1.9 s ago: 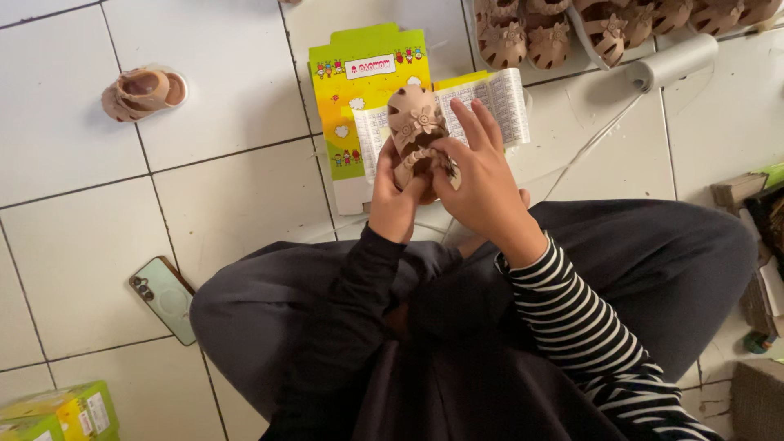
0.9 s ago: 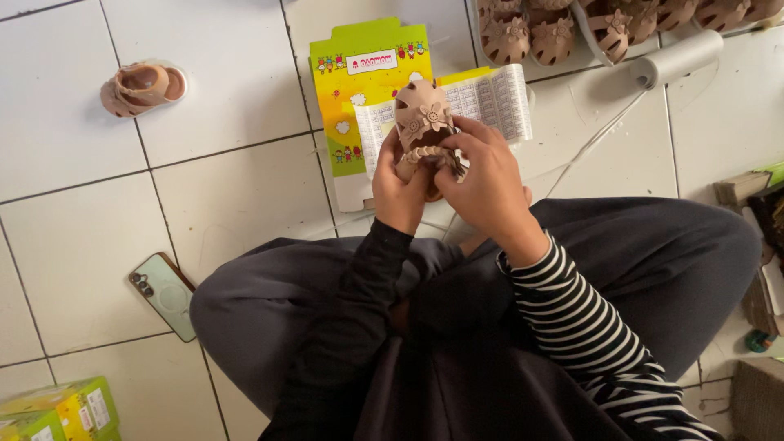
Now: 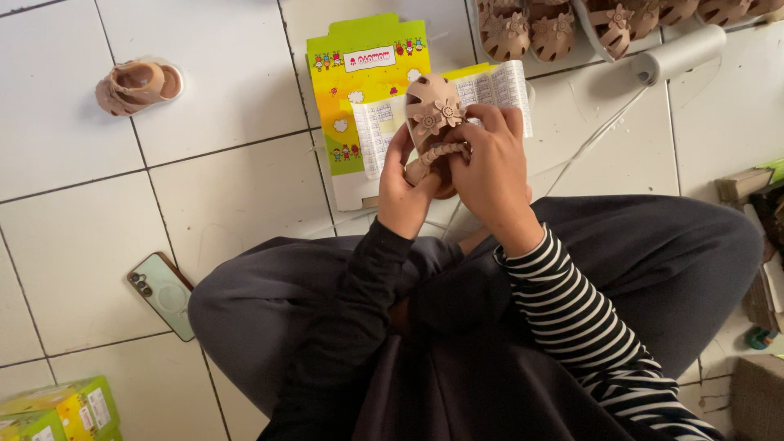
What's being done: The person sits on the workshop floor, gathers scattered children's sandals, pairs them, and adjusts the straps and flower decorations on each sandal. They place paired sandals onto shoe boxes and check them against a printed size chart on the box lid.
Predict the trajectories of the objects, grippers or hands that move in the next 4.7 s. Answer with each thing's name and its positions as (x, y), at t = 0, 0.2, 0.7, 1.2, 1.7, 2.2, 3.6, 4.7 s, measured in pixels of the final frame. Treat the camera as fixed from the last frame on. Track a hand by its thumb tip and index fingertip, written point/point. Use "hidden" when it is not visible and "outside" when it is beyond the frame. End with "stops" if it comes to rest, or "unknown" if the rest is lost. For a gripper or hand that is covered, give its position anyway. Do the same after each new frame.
tan sandal with braided strap: (435, 127) (435, 127) (429, 128) (397, 119) (395, 117) (285, 130) (137, 170) (136, 162)
left hand: (436, 173)/(413, 120) (436, 173)/(413, 122) (432, 174)/(408, 129) (421, 174)/(376, 114) (415, 170)/(378, 110) (333, 149)/(303, 126) (180, 161)/(157, 188) (167, 198)/(123, 208)
right hand: (458, 155)/(452, 140) (456, 156)/(452, 140) (442, 164)/(446, 130) (440, 178)/(415, 152) (433, 168)/(416, 134) (372, 190)/(342, 158) (182, 155)/(165, 140) (455, 94)/(442, 66)

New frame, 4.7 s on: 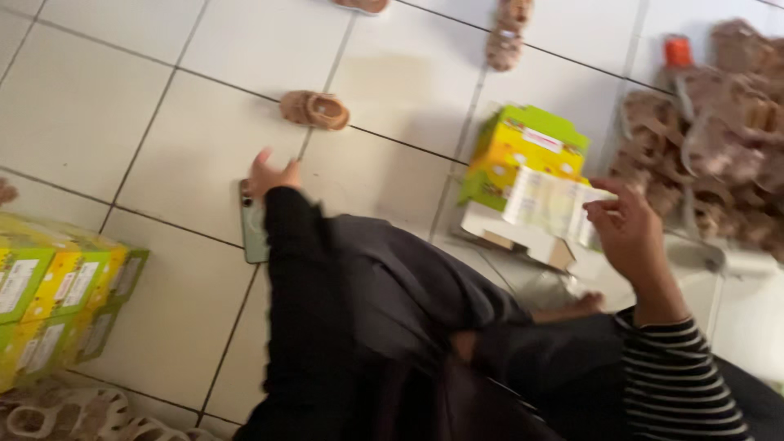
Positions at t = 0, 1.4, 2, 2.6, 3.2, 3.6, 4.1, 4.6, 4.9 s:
green smartphone: (254, 223) (639, 275) (625, 280) stops
tan flower sandal: (631, 182) (631, 182) (631, 182) (639, 157) (498, 190) (518, 191) (509, 193) (507, 209) (506, 217)
tan flower sandal: hidden (652, 126) (652, 126) (660, 117) (512, 287) (510, 295) stops
left hand: (299, 153)/(259, 140) (491, 224)/(492, 208) (534, 245)/(539, 237) (546, 237)/(550, 228) (507, 218)/(477, 167) (514, 225)/(497, 164) (506, 211)/(505, 182) (486, 193)/(525, 200) (478, 192)/(530, 213)
right hand: (593, 209)/(593, 185) (612, 261)/(617, 259) (636, 199)/(655, 193) (636, 146)/(661, 132) (513, 306)/(504, 272) (529, 276)/(529, 265) (552, 248)/(556, 236) (549, 253)/(556, 245) (577, 264)/(580, 239)

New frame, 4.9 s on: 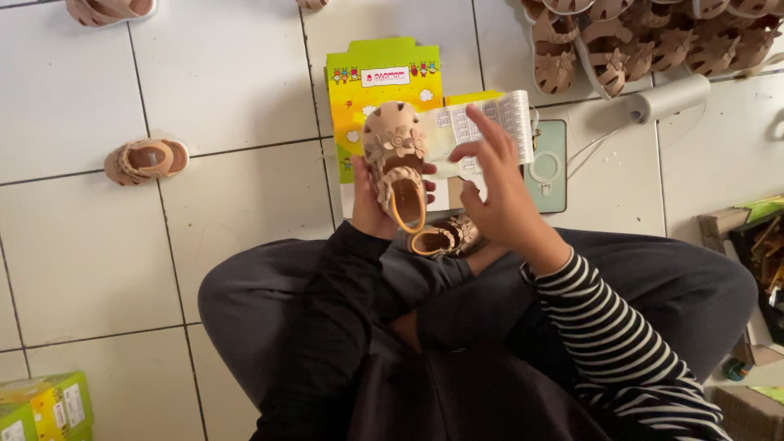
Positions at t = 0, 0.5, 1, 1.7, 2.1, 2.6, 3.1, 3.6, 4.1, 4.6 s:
tan flower sandal: (397, 163) (416, 176) (413, 175) (406, 166) (361, 147) (292, 108) (257, 105) (258, 125) (240, 127) (209, 146)
left hand: (349, 155)/(415, 148) (370, 162)/(424, 150) (368, 163)/(420, 146) (366, 157)/(412, 148) (321, 139)/(359, 120) (256, 102)/(300, 113) (203, 93)/(214, 86) (94, 248)/(93, 231) (95, 243)/(90, 223) (95, 236)/(91, 214)
right hand: (472, 187)/(461, 162) (445, 201)/(431, 183) (447, 201)/(426, 181) (422, 205)/(402, 180) (350, 205)/(327, 178) (287, 150)/(277, 125) (239, 120)/(234, 104) (208, 177)/(197, 170) (240, 138)/(229, 117) (211, 159)/(202, 144)

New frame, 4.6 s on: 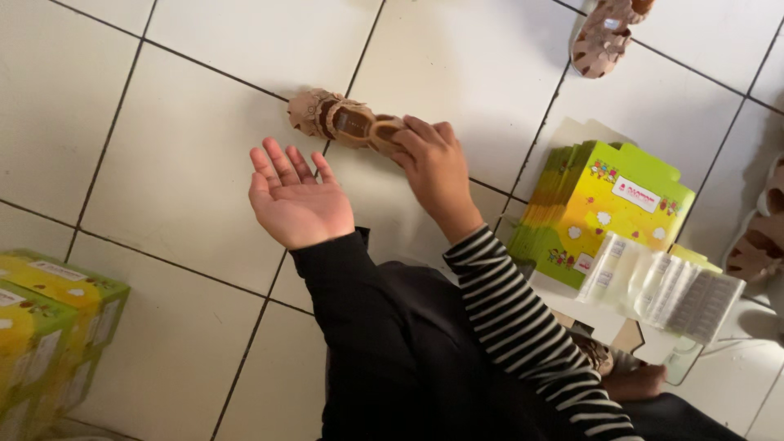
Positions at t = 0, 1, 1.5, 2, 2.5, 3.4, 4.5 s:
tan flower sandal: (764, 259) (764, 259) (761, 248) (757, 337) (683, 359) (585, 275) (601, 266)
white size label sheet: (659, 288) (659, 288) (659, 288) (659, 288) (659, 288) (614, 258) (642, 263)
left hand: (255, 178)/(256, 148) (505, 206)/(510, 196) (516, 252)/(521, 244) (615, 345)/(625, 314) (619, 356)/(627, 311) (547, 251)/(566, 239) (572, 243)/(568, 232)
right hand: (394, 154)/(395, 135) (715, 291)/(739, 266) (683, 271)/(714, 245) outside/(768, 312) (689, 301)/(661, 301) (621, 252)/(634, 237) (629, 238)/(661, 238)

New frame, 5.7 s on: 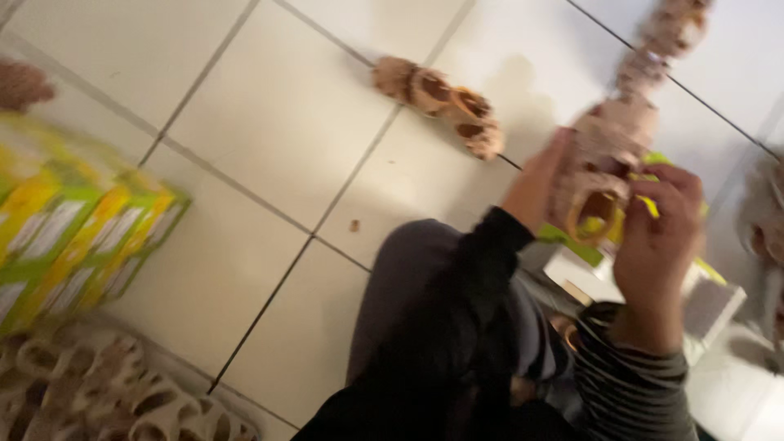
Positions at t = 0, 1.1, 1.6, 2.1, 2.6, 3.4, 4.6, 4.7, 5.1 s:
tan flower sandal: (600, 172) (637, 247) (621, 245) (670, 324) (770, 424) (779, 394) stops
tan flower sandal: outside outside outside outside outside outside (570, 234) (563, 224) (556, 238)
left hand: (554, 134)/(583, 130) (568, 197)/(617, 212) (560, 205)/(610, 221) (604, 260)/(624, 276) (623, 296)/(621, 299) (614, 289)/(621, 293) (631, 283)/(620, 249) (613, 259)/(614, 235) (590, 243)/(599, 235)
right hand: (636, 204)/(627, 190) (636, 290)/(644, 254) (630, 292)/(622, 257) (676, 380)/(673, 349) (766, 417)/(757, 420) (717, 332)/(770, 312) (709, 323)/(692, 300) (661, 312)/(663, 299) (619, 305)/(646, 297)

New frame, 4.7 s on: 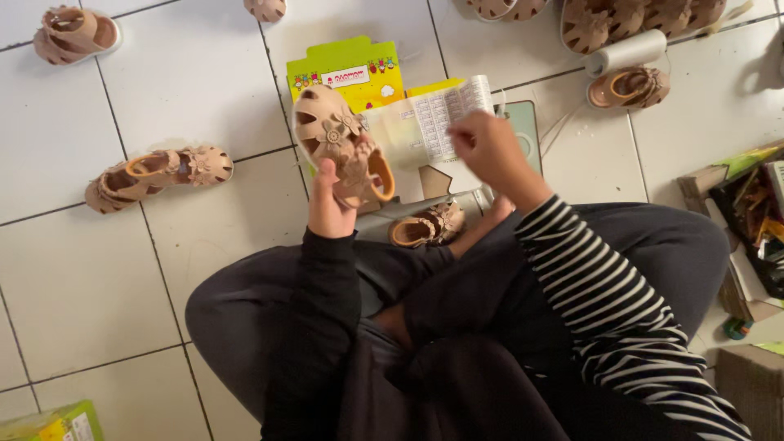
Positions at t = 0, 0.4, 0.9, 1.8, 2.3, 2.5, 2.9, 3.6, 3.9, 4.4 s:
tan flower sandal: (341, 145) (366, 152) (364, 152) (368, 152) (371, 152) (377, 154) (390, 158) (396, 163) stops
left hand: (327, 160)/(340, 130) (331, 154)/(355, 131) (331, 156)/(356, 134) (333, 157)/(363, 137) (335, 156)/(366, 137) (338, 157)/(369, 138) (348, 155)/(397, 144) (353, 157)/(401, 143) stops
right hand: (454, 137)/(449, 124) (434, 159)/(446, 133) (435, 162)/(449, 140) (435, 158)/(439, 145) (439, 155)/(440, 146) (437, 150)/(444, 145) (427, 153)/(444, 134) (412, 186)/(404, 168) stops

